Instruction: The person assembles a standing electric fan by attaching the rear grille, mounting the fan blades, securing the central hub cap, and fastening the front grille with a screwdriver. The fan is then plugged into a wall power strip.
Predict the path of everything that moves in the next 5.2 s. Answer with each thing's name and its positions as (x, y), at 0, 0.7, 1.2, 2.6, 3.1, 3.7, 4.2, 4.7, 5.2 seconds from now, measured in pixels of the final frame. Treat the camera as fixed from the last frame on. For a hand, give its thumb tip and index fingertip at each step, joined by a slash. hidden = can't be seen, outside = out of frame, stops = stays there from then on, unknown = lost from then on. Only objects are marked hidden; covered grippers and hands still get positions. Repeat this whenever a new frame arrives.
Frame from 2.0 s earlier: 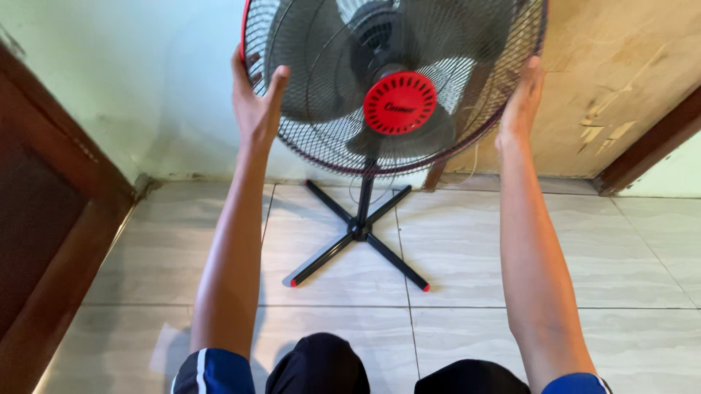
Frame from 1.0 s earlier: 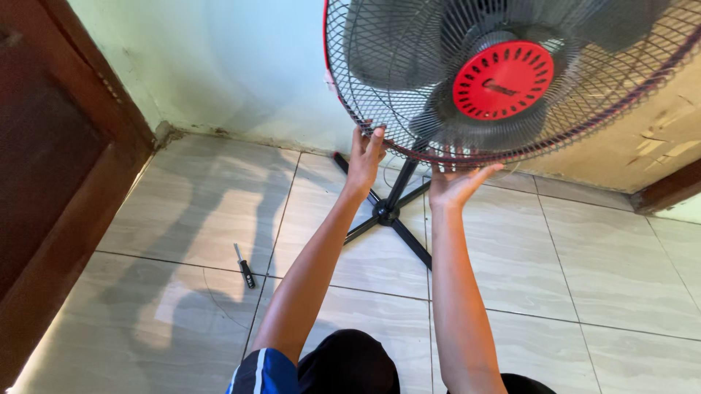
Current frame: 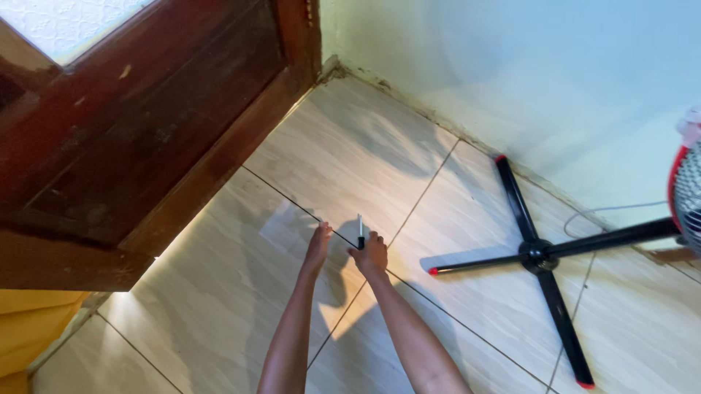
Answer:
black and red standing fan: (646, 228) (646, 228) (646, 228) outside outside outside outside outside outside
black-handled screwdriver: (361, 235) (461, 220) outside hidden hidden hidden hidden hidden hidden
left hand: (322, 225)/(327, 222) (406, 199)/(404, 188) (597, 144)/(593, 110) (604, 143)/(613, 124) (610, 140)/(583, 112) (664, 103)/(629, 91) (696, 80)/(630, 68) outside/(697, 48) outside/(651, 59)
right hand: (348, 251)/(371, 234) (466, 224)/(467, 216) outside unknown

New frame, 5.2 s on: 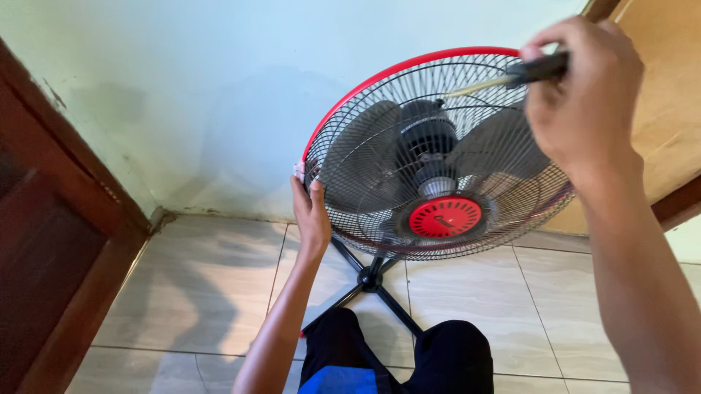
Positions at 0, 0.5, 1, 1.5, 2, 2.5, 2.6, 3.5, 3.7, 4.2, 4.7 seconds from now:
black and red standing fan: (438, 170) (444, 177) (458, 191) (455, 188) (434, 201) (425, 202) (426, 198) (434, 193) (434, 186) stops
black-handled screwdriver: (517, 74) (335, 120) (334, 155) (333, 159) (324, 173) (323, 169) (333, 171) (297, 153) (313, 157) (307, 153) (296, 146)
left hand: (314, 182)/(300, 170) (305, 188)/(315, 178) (336, 214)/(339, 202) (334, 218)/(334, 208) (333, 216)/(333, 208) (331, 213)/(331, 204) (330, 214)/(331, 204) (326, 215)/(324, 207) stops
right hand: (530, 55)/(538, 60) (332, 91)/(358, 69) (337, 139)/(345, 133) (337, 148)/(341, 139) (341, 176)/(336, 161) (332, 171)/(329, 158) (342, 162)/(356, 148) (304, 150)/(304, 132) (322, 147)/(336, 127) (317, 150)/(323, 134) (308, 138)/(302, 134)

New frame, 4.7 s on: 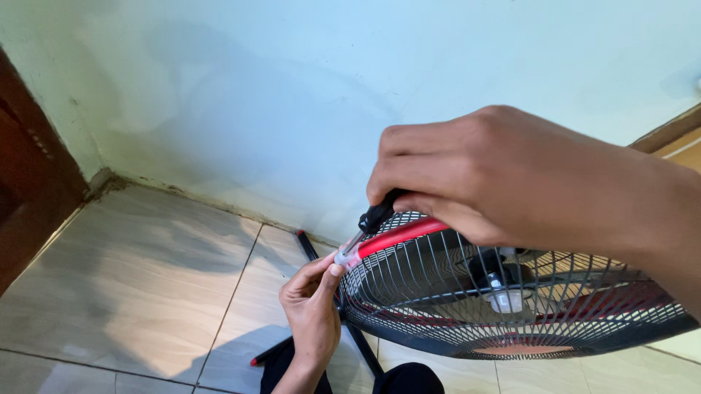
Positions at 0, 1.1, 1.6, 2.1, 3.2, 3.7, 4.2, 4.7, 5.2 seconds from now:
black and red standing fan: (504, 279) (506, 282) (507, 280) (505, 279) (504, 269) (503, 268) (502, 266) (501, 264) (496, 268)
black-handled screwdriver: (372, 219) (368, 226) (369, 220) (375, 217) (372, 208) (372, 210) (371, 206) (367, 211) (364, 205)
left hand: (337, 266)/(335, 253) (332, 265)/(332, 252) (332, 264)/(332, 250) (336, 262)/(336, 249) (335, 257)/(336, 243) (334, 255)/(335, 242) (333, 252)/(334, 239) (332, 250)/(333, 238) (330, 245)/(334, 233)
right hand: (399, 214)/(386, 200) (393, 230)/(382, 201) (391, 216)/(393, 184) (397, 219)/(395, 181) (394, 208)/(400, 164) (404, 205)/(415, 182) (390, 196)/(423, 166) (393, 209)/(377, 181) (383, 206)/(376, 161)

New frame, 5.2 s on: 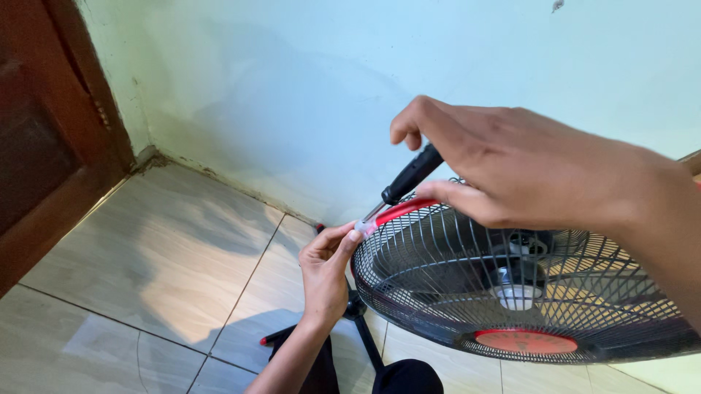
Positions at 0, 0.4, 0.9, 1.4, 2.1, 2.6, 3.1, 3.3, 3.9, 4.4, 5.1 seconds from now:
black and red standing fan: (517, 271) (517, 266) (515, 268) (516, 270) (515, 269) (514, 269) (514, 273) (515, 269) (514, 278) (526, 284) (526, 284)
black-handled screwdriver: (399, 188) (399, 188) (394, 183) (397, 185) (405, 182) (404, 183) (403, 183) (402, 180) (405, 193) (473, 234) (254, 317)
left hand: (355, 234)/(358, 224) (353, 232)/(357, 222) (354, 229)/(357, 219) (352, 229)/(356, 217) (355, 229)/(359, 218) (353, 225)/(358, 215) (354, 226)/(359, 216) (352, 225)/(357, 215) (353, 229)/(358, 218) (358, 267)/(351, 224) (252, 312)/(268, 280)
right hand: (417, 190)/(413, 149) (423, 175)/(431, 168) (424, 180)/(408, 169) (416, 174)/(426, 160) (423, 154)/(442, 151) (431, 172)/(416, 159) (429, 182)/(420, 159) (436, 176)/(447, 154) (428, 190)/(442, 169) (473, 257)/(499, 227) (265, 373)/(276, 327)

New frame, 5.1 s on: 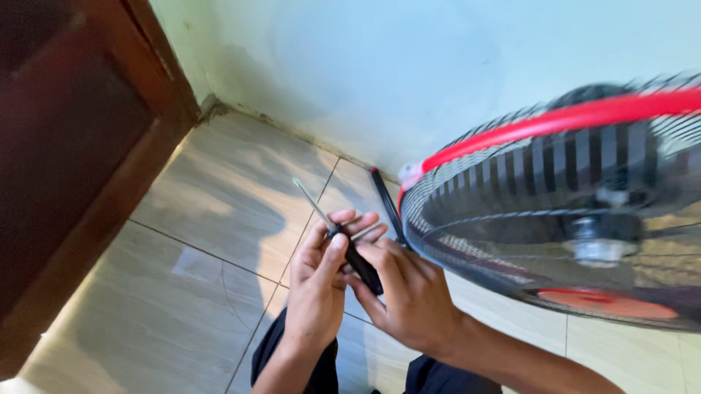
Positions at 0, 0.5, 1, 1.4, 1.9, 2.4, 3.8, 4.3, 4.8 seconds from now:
black-handled screwdriver: (342, 241) (562, 122) (609, 68) (560, 86) (610, 6) outside outside outside outside
fan plug with gray cord: (367, 230) hidden outside (544, 129) (671, 5) outside outside outside outside
left hand: (340, 237)/(350, 215) (510, 112)/(516, 95) (628, 24)/(601, 33) (572, 54)/(556, 59) (640, 2)/(628, 24) outside outside outside outside
right hand: (351, 282)/(361, 246) (626, 199)/(647, 53) (663, 92)/(636, 107) (524, 193)/(515, 174) (654, 97)/(629, 107) outside outside outside outside

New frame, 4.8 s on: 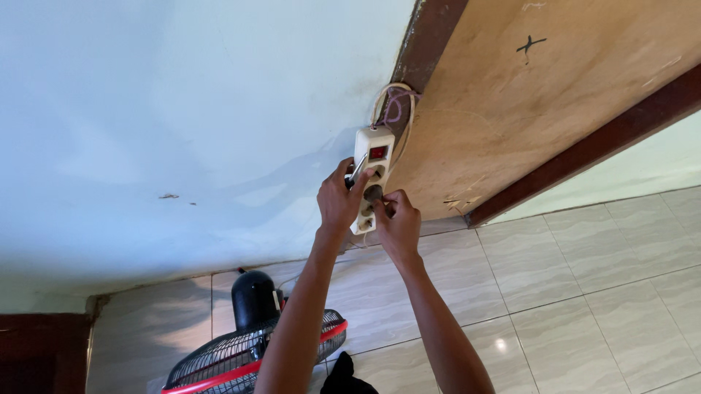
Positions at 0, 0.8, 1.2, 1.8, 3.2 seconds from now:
black-handled screwdriver: (353, 176) (343, 173) (338, 174) (307, 202) outside
fan plug with gray cord: (373, 194) (364, 196) (359, 201) (335, 179) (335, 179)
white power strip: (370, 177) (363, 182) (360, 186) (356, 168) (356, 168)
left hand: (372, 170)/(354, 162) (356, 170)/(347, 156) (354, 172)/(349, 161) (321, 206)/(316, 198) outside/(207, 375)
right hand: (375, 200)/(383, 204) (358, 194)/(383, 168) (366, 195)/(360, 176) (371, 203)/(377, 180) (354, 331)/(347, 308)

